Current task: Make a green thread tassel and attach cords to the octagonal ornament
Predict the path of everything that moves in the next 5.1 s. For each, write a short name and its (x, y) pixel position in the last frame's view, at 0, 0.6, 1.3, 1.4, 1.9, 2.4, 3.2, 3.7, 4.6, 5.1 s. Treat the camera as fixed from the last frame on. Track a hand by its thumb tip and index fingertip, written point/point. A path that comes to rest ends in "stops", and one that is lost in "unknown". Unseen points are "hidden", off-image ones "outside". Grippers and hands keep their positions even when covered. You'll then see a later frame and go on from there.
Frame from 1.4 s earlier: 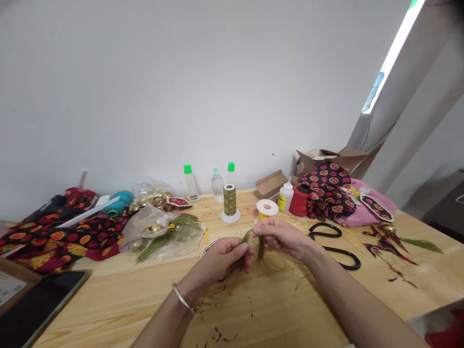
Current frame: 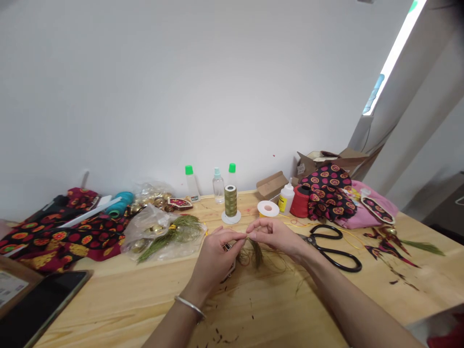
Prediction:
green thread tassel bundle: (254, 250) (255, 253) (253, 254) (253, 254) (256, 253) (255, 254) (249, 245) (245, 249) (246, 246) (240, 264)
left hand: (244, 240)/(251, 239) (244, 240)/(249, 239) (244, 241)/(248, 241) (243, 241)/(247, 241) (248, 243)/(253, 243) (251, 250)/(256, 243) (240, 237)/(243, 243) (243, 232)/(244, 237) (251, 239)/(252, 231) (249, 237)/(255, 238)
right hand: (248, 235)/(248, 237) (250, 242)/(251, 244) (249, 243)/(251, 244) (248, 243)/(250, 244) (252, 227)/(252, 231) (253, 229)/(252, 232) (257, 226)/(261, 225) (250, 239)/(248, 242) (251, 232)/(253, 235) (248, 233)/(250, 227)

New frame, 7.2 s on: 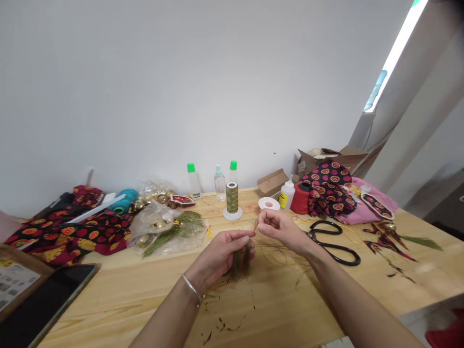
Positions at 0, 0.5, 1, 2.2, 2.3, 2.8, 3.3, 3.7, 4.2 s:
green thread tassel bundle: (241, 258) (252, 258) (246, 246) (241, 242) (240, 241) (236, 241) stops
left hand: (251, 238)/(255, 234) (257, 242)/(262, 242) (252, 231)/(252, 237) (242, 225)/(239, 235) (240, 224)/(237, 236) (237, 221)/(233, 233) stops
right hand: (257, 226)/(263, 229) (256, 225)/(262, 225) (249, 234)/(248, 231) (254, 228)/(255, 227) (254, 233)/(252, 235) (259, 246)/(252, 239) (250, 247)/(245, 251) (249, 243)/(247, 245) (254, 240)/(254, 242)

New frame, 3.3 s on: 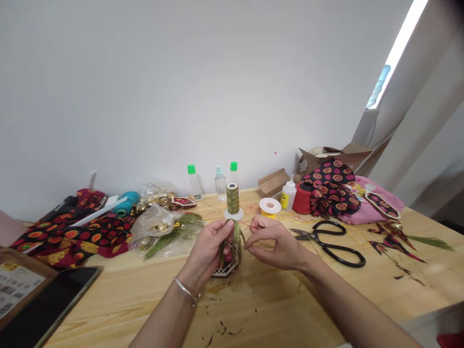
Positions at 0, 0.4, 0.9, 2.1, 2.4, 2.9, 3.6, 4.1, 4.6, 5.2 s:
green thread tassel bundle: (236, 244) (236, 243) (236, 244) (239, 261) (234, 264) (231, 262) stops
left hand: (236, 223)/(232, 234) (235, 222)/(232, 235) (236, 223)/(231, 235) (245, 236)/(249, 230) (250, 241)/(252, 245) (245, 233)/(246, 238) (241, 229)/(242, 237) (245, 232)/(247, 236) stops
right hand: (251, 249)/(245, 253) (249, 245)/(248, 247) (254, 242)/(255, 243) (249, 243)/(250, 245) (247, 242)/(250, 245) (252, 229)/(253, 225) (256, 224)/(254, 226) (254, 225)/(253, 228) (258, 223)/(257, 229) (261, 223)/(260, 230)

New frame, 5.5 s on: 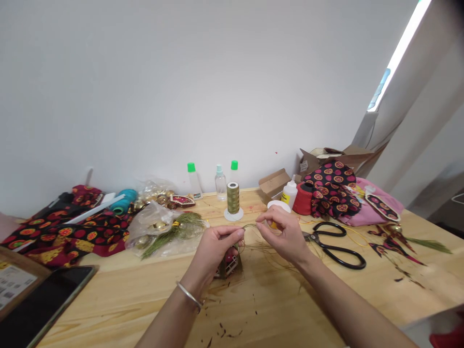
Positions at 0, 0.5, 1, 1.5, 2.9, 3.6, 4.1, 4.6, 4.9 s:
green thread tassel bundle: (231, 261) (232, 262) (231, 262) (239, 260) (232, 233) (231, 256) (233, 257) (223, 240) (228, 242)
left hand: (245, 231)/(246, 234) (248, 233)/(247, 235) (247, 232)/(247, 235) (245, 251)/(252, 232) (231, 200)/(253, 206) (238, 232)/(239, 246) (239, 236)/(241, 246) (220, 222)/(221, 223) (229, 226)/(229, 237)
right hand: (260, 222)/(257, 224) (261, 225)/(258, 229) (263, 224)/(262, 228) (260, 224)/(256, 218) (236, 230)/(231, 227) (238, 237)/(235, 237) (241, 234)/(237, 240) (236, 212)/(230, 218) (238, 214)/(226, 226)

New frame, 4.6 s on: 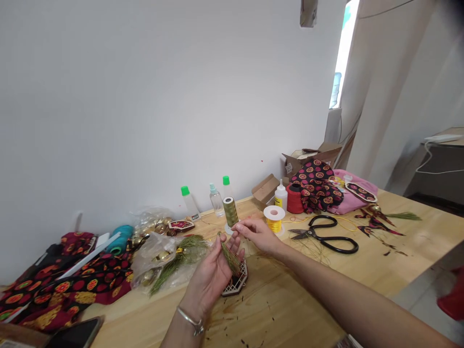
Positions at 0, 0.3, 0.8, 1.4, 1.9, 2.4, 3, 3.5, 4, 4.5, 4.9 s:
green thread tassel bundle: (230, 255) (234, 257) (233, 252) (233, 248) (237, 254) (237, 262) (242, 262) (255, 255) (253, 257) (250, 262) (252, 262)
left hand: (223, 239)/(225, 239) (233, 241)/(235, 252) (233, 240)/(242, 247) (232, 241)/(234, 238) (232, 246)/(232, 242) (231, 254)/(231, 249) (239, 260)/(238, 254) (238, 243)/(247, 245) (251, 255)/(258, 254) (249, 256)/(254, 263) (249, 255)/(254, 265)
right hand: (236, 226)/(232, 233) (238, 228)/(230, 241) (232, 234)/(233, 246) (235, 223)/(229, 237) (242, 267)/(237, 260) (276, 260)/(272, 278) (248, 261)/(241, 249) (260, 246)/(256, 252) (261, 247)/(259, 254) (262, 255)/(258, 256) (264, 256)/(261, 262)

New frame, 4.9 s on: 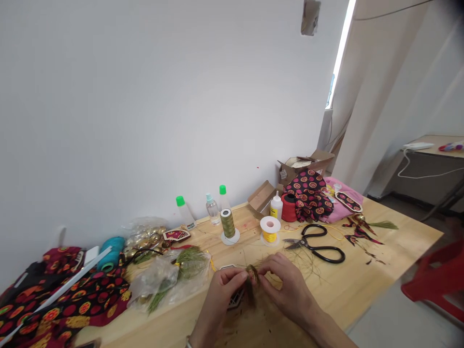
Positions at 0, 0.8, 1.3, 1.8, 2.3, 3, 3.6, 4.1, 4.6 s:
green thread tassel bundle: (252, 280) (255, 281) (252, 286) (263, 273) (273, 273) (272, 288) (271, 324) (268, 328) (266, 335)
left hand: (249, 274)/(254, 282) (251, 275)/(257, 284) (253, 281)/(259, 276) (257, 284)/(254, 282) (227, 275)/(225, 279) (224, 251)/(221, 257) (234, 252)/(230, 242) (254, 295)/(257, 341) (257, 295)/(258, 311)
right hand: (263, 274)/(261, 280) (260, 259)/(262, 263) (256, 275)/(253, 281) (264, 264)/(263, 272) (274, 262)/(275, 271) (271, 279)/(268, 284) (269, 304)/(273, 312) (266, 316)/(268, 322) (265, 324)/(268, 331)

